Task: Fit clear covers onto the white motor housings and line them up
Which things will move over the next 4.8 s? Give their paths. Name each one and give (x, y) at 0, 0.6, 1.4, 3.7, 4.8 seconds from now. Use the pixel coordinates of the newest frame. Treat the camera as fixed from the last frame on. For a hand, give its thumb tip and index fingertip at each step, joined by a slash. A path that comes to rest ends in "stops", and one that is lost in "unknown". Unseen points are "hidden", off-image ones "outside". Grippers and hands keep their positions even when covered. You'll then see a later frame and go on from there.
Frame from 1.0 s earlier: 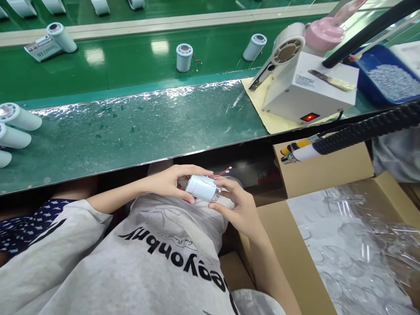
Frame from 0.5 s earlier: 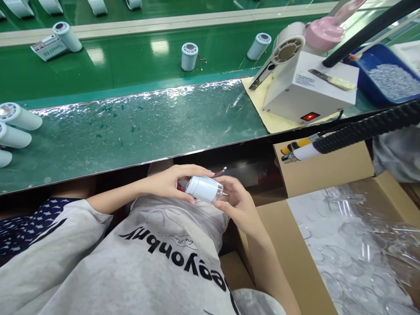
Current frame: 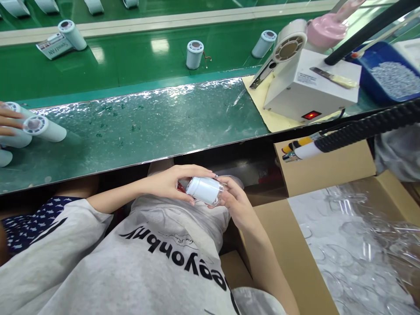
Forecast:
white motor housing: (203, 190) (204, 192) (208, 191) (183, 57) (183, 57)
white motor housing: (45, 129) (45, 129) (45, 129) (112, 142) (193, 177)
clear plastic cover: hidden hidden hidden (238, 187) (210, 186)
left hand: (196, 207)/(217, 178) (195, 210)/(218, 181) (198, 211)/(219, 178) (129, 129)/(144, 139) (196, 195)/(206, 167)
right hand: (219, 190)/(214, 183) (224, 179)/(206, 191) (214, 207)/(210, 180) (235, 187)/(227, 171) (200, 195)/(202, 183)

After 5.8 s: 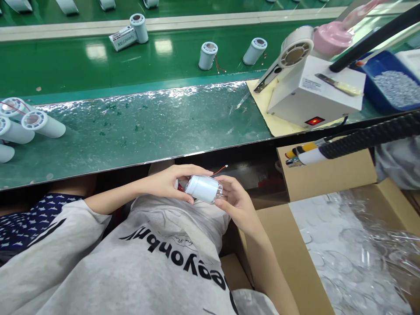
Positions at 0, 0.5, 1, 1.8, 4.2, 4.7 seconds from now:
white motor housing: (202, 188) (202, 191) (204, 191) (205, 192) (216, 49) (216, 49)
white motor housing: (44, 124) (44, 124) (44, 124) (44, 124) (147, 152) (197, 175)
clear plastic cover: hidden hidden hidden hidden (235, 189) (212, 182)
left hand: (196, 206)/(214, 176) (194, 207)/(215, 179) (194, 209)/(216, 180) (198, 207)/(214, 173) (162, 132)/(169, 149) (204, 191)/(207, 169)
right hand: (213, 199)/(213, 180) (217, 187)/(211, 185) (223, 179)/(202, 191) (208, 206)/(212, 187) outside (206, 181)/(206, 186)

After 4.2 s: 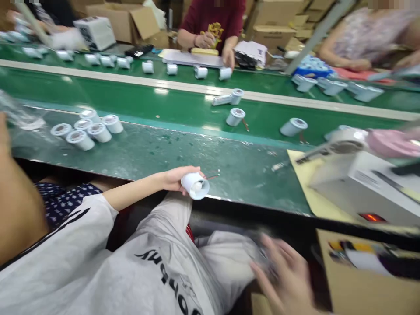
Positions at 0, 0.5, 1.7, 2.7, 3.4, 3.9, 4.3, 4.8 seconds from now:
white motor housing: (195, 185) (226, 221) (230, 237) (231, 244) (257, 240) (312, 255) (288, 257) (260, 262)
clear plastic cover: (262, 255) (237, 234) (243, 251) (241, 258) (258, 253) (297, 258) (281, 264) (269, 278)
left hand: (204, 168)/(203, 183) (226, 240)/(234, 219) (216, 254)/(246, 230) (215, 255)/(246, 236) (245, 246)/(268, 227) (314, 260)/(321, 246) (268, 262)/(292, 245) (247, 276)/(265, 248)
right hand: (54, 135)/(66, 150) (231, 231)/(229, 236) (229, 257)/(239, 234) (250, 245)/(236, 244) (271, 236)/(245, 235) (319, 250)/(292, 243) (293, 247)/(269, 251) (285, 301)/(266, 250)

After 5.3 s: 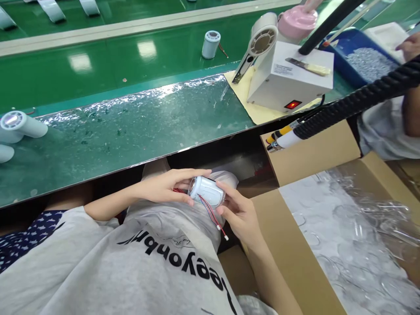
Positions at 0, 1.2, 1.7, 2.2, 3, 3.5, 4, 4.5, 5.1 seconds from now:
white motor housing: (207, 192) (157, 43) (161, 53) stops
white motor housing: hidden hidden outside (75, 149) (177, 176) (183, 180) (185, 182) (185, 185) (187, 189)
clear plastic cover: hidden hidden hidden hidden (196, 179) (200, 180) (202, 186) (203, 189) (204, 190)
left hand: (197, 206)/(216, 173) (167, 53)/(155, 41) (62, 115)/(48, 118) (93, 138)/(102, 141) (190, 189)/(193, 171) (184, 196)/(196, 170) (183, 199)/(198, 167) (182, 203)/(199, 171) (182, 206)/(200, 175)
right hand: (215, 207)/(210, 184) (296, 207)/(285, 219) unknown

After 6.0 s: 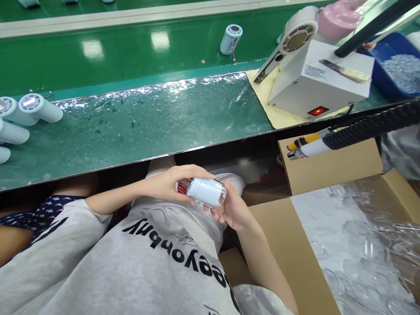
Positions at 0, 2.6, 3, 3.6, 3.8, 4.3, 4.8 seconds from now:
white motor housing: (205, 192) (188, 47) stops
white motor housing: hidden (64, 145) (102, 145) (195, 178) (194, 183) (198, 183) (199, 189)
clear plastic cover: hidden hidden (222, 190) (211, 183) (209, 188) (211, 191) (215, 195)
left hand: (197, 207)/(218, 180) (51, 127)/(43, 145) (104, 134)/(112, 142) (200, 193)/(206, 171) (194, 199)/(206, 176) (196, 200)/(208, 171) (194, 207)/(214, 176)

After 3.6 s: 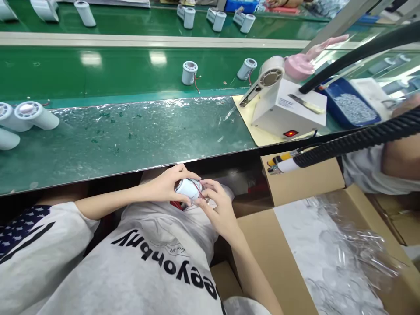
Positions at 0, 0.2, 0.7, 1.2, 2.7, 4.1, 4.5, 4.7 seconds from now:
white motor housing: (188, 189) (187, 194) (191, 194) (192, 200) (195, 204) (194, 193) (201, 201) (194, 196)
clear plastic cover: (203, 194) (201, 199) (203, 202) (206, 206) (209, 207) outside hidden hidden
left hand: (193, 203)/(199, 182) (186, 210)/(199, 187) (189, 211)/(201, 182) (187, 217)/(206, 188) (186, 223)/(208, 192) (200, 185)/(205, 191) (203, 198)/(209, 199) (197, 191)/(202, 192)
right hand: (196, 197)/(198, 203) (203, 190)/(203, 203) (197, 208)/(197, 195) (199, 213)/(202, 194) (205, 211)/(204, 196) outside outside (334, 302)/(332, 299)

